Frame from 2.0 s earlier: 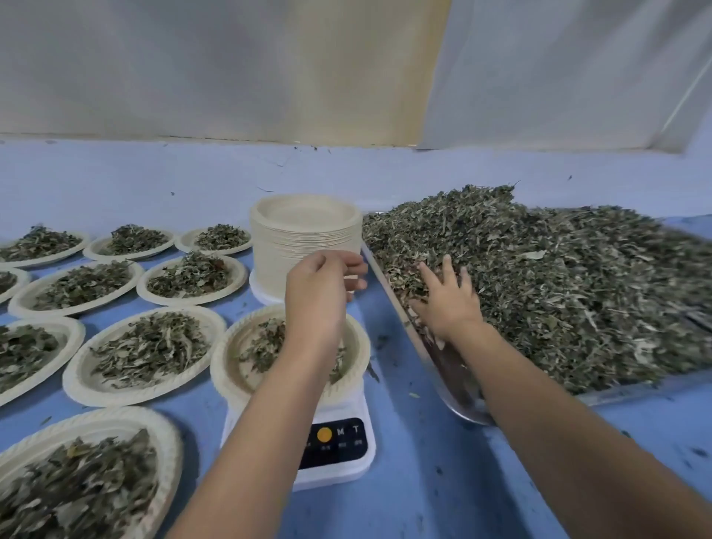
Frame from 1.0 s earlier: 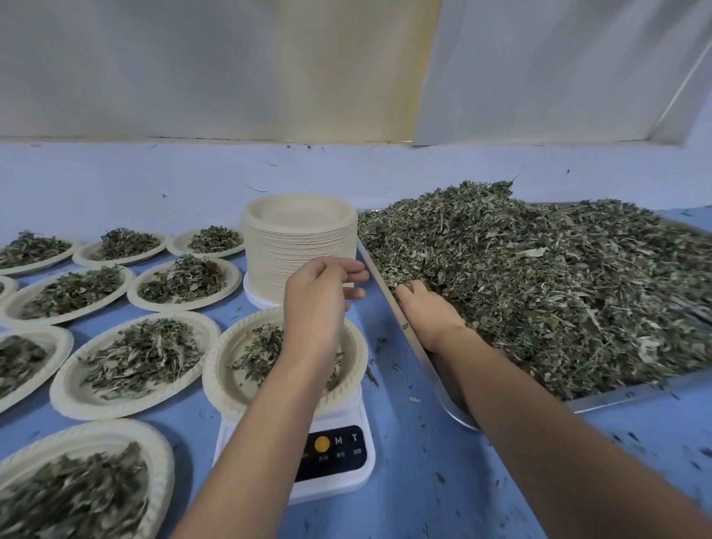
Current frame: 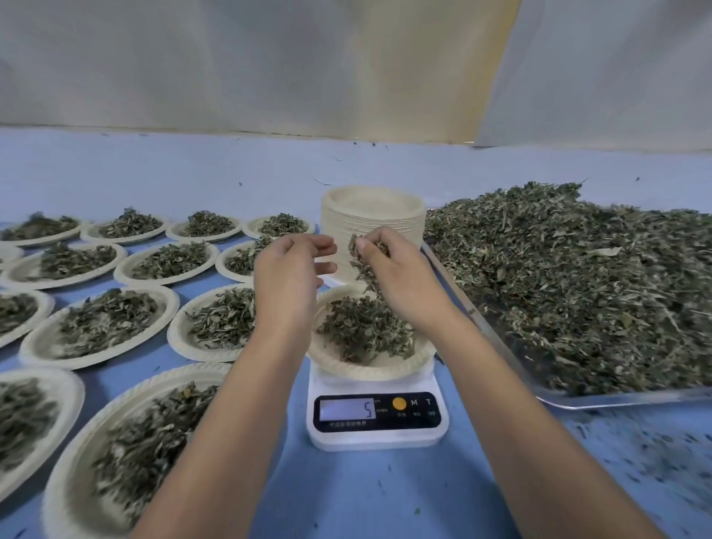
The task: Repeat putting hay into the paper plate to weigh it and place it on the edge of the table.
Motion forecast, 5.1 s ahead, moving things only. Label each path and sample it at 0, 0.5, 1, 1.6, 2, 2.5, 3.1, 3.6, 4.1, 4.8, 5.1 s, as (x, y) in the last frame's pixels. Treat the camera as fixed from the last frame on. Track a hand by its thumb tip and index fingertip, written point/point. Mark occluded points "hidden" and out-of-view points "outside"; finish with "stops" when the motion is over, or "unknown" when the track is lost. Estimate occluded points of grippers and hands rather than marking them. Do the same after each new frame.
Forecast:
handful of dried green hay: (368, 259) (373, 272) (370, 273) (379, 262) (374, 263) (383, 254) (385, 243) (380, 244) (363, 304) hidden hidden
left hand: (305, 248)/(330, 238) (313, 251)/(338, 240) (306, 253)/(330, 243) (303, 253)/(328, 242) (305, 253)/(329, 242) (302, 254)/(329, 244) (302, 255)/(327, 245) (301, 254)/(326, 245) (302, 252)/(326, 244) (430, 246)/(459, 246) (478, 253)/(512, 254)
right hand: (358, 236)/(359, 254) (373, 248)/(354, 253) (355, 244)/(345, 252) (370, 245)/(354, 232) (370, 269)/(349, 248) (376, 239)/(363, 228) (368, 246)/(356, 235) (363, 249)/(354, 235) (367, 249)/(351, 241) (505, 262)/(486, 260) (547, 304)/(515, 271)

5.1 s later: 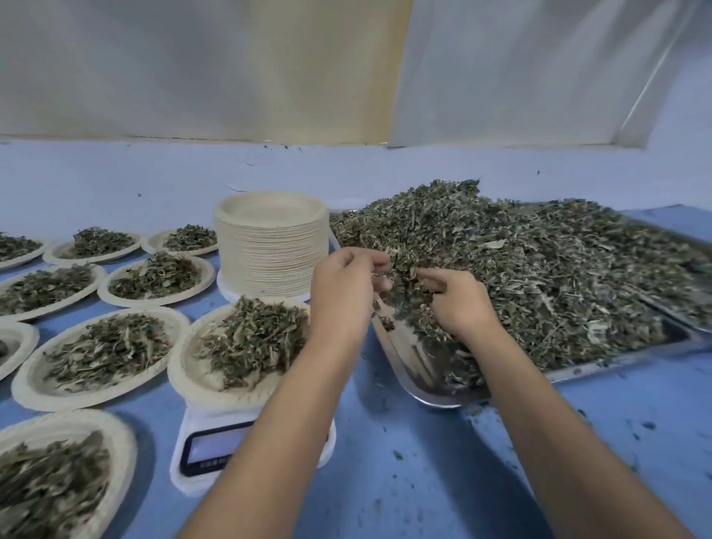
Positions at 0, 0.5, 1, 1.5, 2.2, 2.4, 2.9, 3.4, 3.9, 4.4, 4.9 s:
small clump of dried green hay: hidden hidden (261, 315) (257, 314) (227, 275) (227, 291) (179, 295) (172, 297) (194, 302) (222, 307) (221, 311)
pinch of dried green hay: hidden hidden hidden hidden hidden hidden (236, 333) (231, 332) (228, 271) (216, 289) (212, 305)
left hand: (360, 258)/(389, 257) (296, 261)/(321, 257) (162, 292)/(175, 259) (177, 302)/(188, 271) (197, 260)/(239, 255) (193, 260)/(237, 253) (162, 269)/(184, 268) (153, 272)/(171, 269) (180, 279)/(198, 274) (204, 276)/(233, 261) (224, 270)/(233, 271)
right hand: (445, 300)/(417, 270) (354, 261)/(357, 280) (309, 268)/(289, 267) (213, 324)/(236, 293) (218, 257)/(216, 243) (204, 279)/(211, 262) (236, 283)/(231, 272) (211, 348)/(208, 319) (231, 266)/(231, 248) (214, 286)/(207, 267) (210, 286)/(204, 267)

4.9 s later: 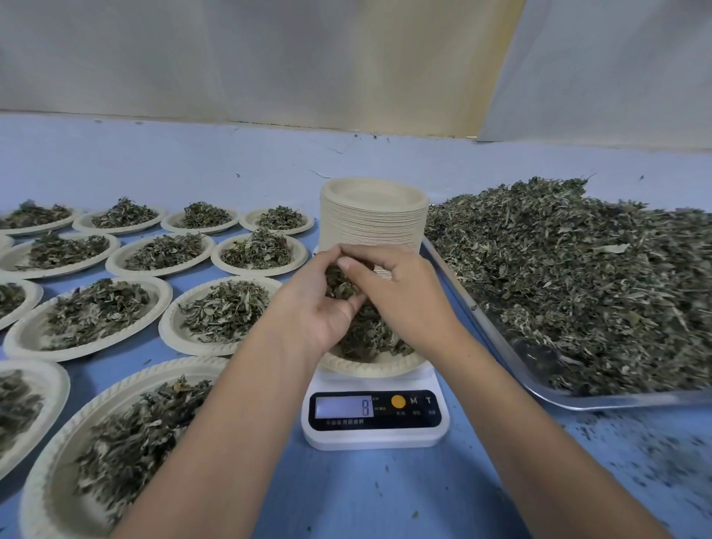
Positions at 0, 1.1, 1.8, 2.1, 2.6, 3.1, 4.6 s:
round beige paper plate: (367, 328) (367, 328) (367, 328) (367, 328) (367, 328) (367, 328) (211, 292)
small clump of dried green hay: (340, 284) (407, 267) (532, 304) hidden hidden hidden hidden
pinch of dried green hay: (340, 278) (414, 259) (537, 298) hidden hidden hidden hidden
left hand: (349, 246)/(357, 248) (406, 243)/(424, 245) (542, 286)/(539, 271) (532, 286)/(551, 287) (452, 246)/(462, 247) (290, 248)/(307, 241) (130, 285)/(130, 247)
right hand: (342, 259)/(334, 241) (429, 239)/(407, 233) (553, 275)/(533, 266) (548, 268)/(530, 251) (491, 256)/(478, 237) (427, 267)/(416, 253) (277, 265)/(275, 267)

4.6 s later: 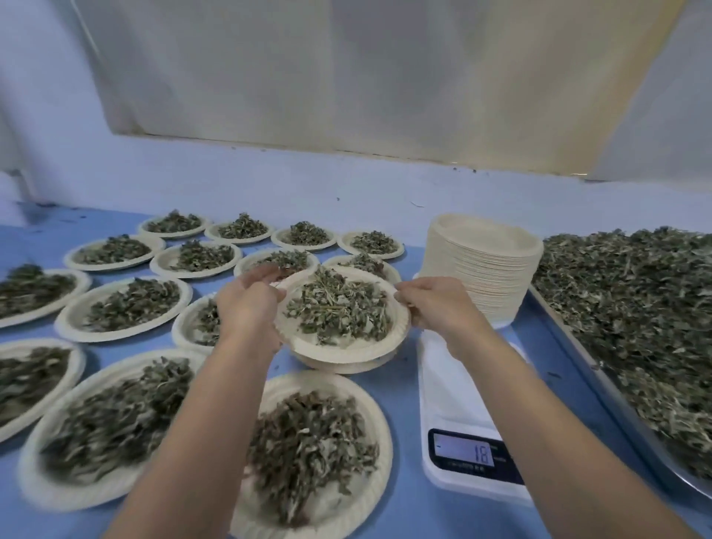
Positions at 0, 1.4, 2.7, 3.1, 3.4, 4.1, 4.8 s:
round beige paper plate: (486, 236) (486, 236) (486, 236) (489, 233) (490, 233) (473, 229) (485, 343)
left hand: (277, 300)/(278, 267) outside/(3, 208) (379, 238)/(405, 223) (421, 273)/(447, 259) (424, 277)/(450, 261) (406, 231)/(429, 252) (405, 303)/(413, 321)

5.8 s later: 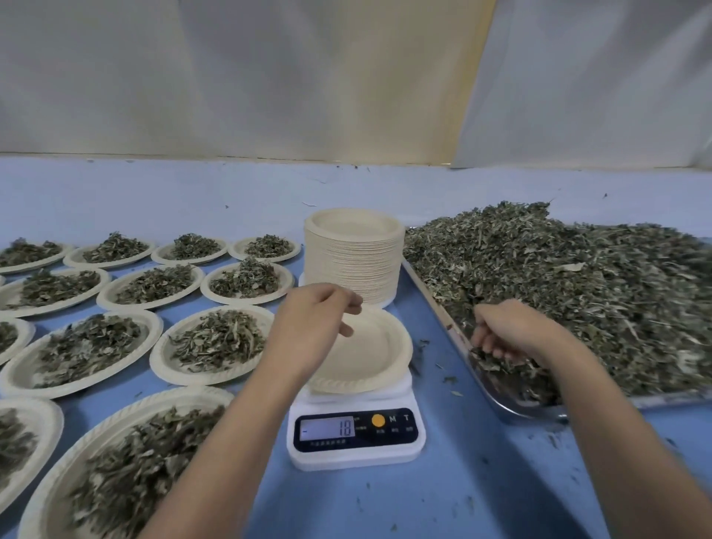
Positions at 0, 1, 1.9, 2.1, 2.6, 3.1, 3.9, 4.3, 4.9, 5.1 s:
small handful of dried green hay: hidden (456, 304) (356, 304) (337, 330) (346, 340) stops
tuft of dried green hay: hidden hidden hidden hidden hidden hidden (449, 307) (459, 291) (335, 292) (338, 295)
left hand: (343, 288)/(366, 297) (377, 270)/(402, 277) (316, 247)/(341, 247) (316, 248)/(343, 246) (325, 251)/(351, 252) (379, 250)/(402, 255) (381, 268)/(404, 274) (348, 276)/(372, 278) (296, 255)/(303, 255) (323, 262)/(337, 263)
right hand: (475, 317)/(475, 348) (431, 313)/(432, 294) (337, 274)/(335, 284) (320, 290)/(303, 286) (385, 279)/(363, 268) (431, 293)/(431, 275) (450, 304)/(436, 305) (454, 267)/(453, 256) (330, 288)/(315, 273) (326, 300)/(323, 279)

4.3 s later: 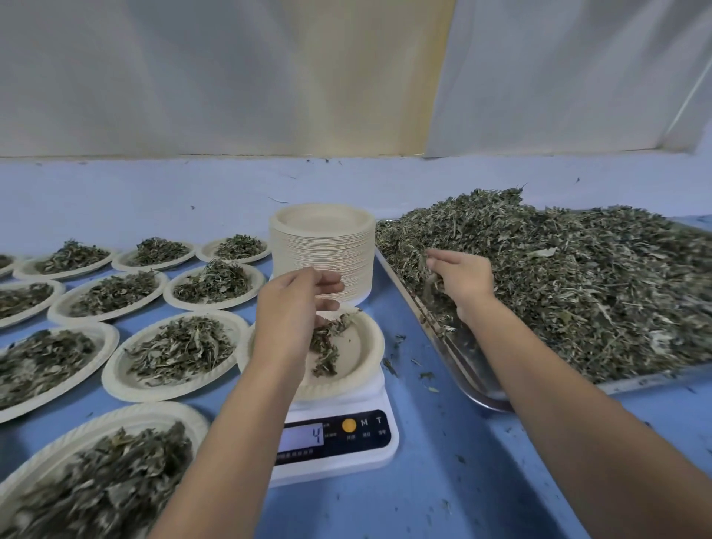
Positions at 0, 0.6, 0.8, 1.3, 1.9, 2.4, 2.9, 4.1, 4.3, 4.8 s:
tuft of dried green hay: (435, 283) (298, 292) (304, 294) (297, 298) (272, 290) (273, 289) (285, 289) (300, 291) (348, 269) (475, 300)
left hand: (313, 274)/(338, 275) (255, 254)/(266, 254) (285, 261)/(301, 261) (268, 288)/(275, 270) (265, 283)/(274, 268) (264, 282)/(273, 265) (285, 275)/(290, 259) (293, 283)/(305, 265) (333, 270)/(342, 251) (472, 297)/(492, 286)
right hand: (429, 259)/(427, 247) (293, 288)/(277, 273) (291, 300)/(285, 279) (300, 314)/(290, 265) (321, 271)/(306, 259) (324, 287)/(297, 271) (299, 277)/(293, 260) (317, 281)/(310, 271) (352, 260)/(344, 261) (467, 281)/(458, 290)

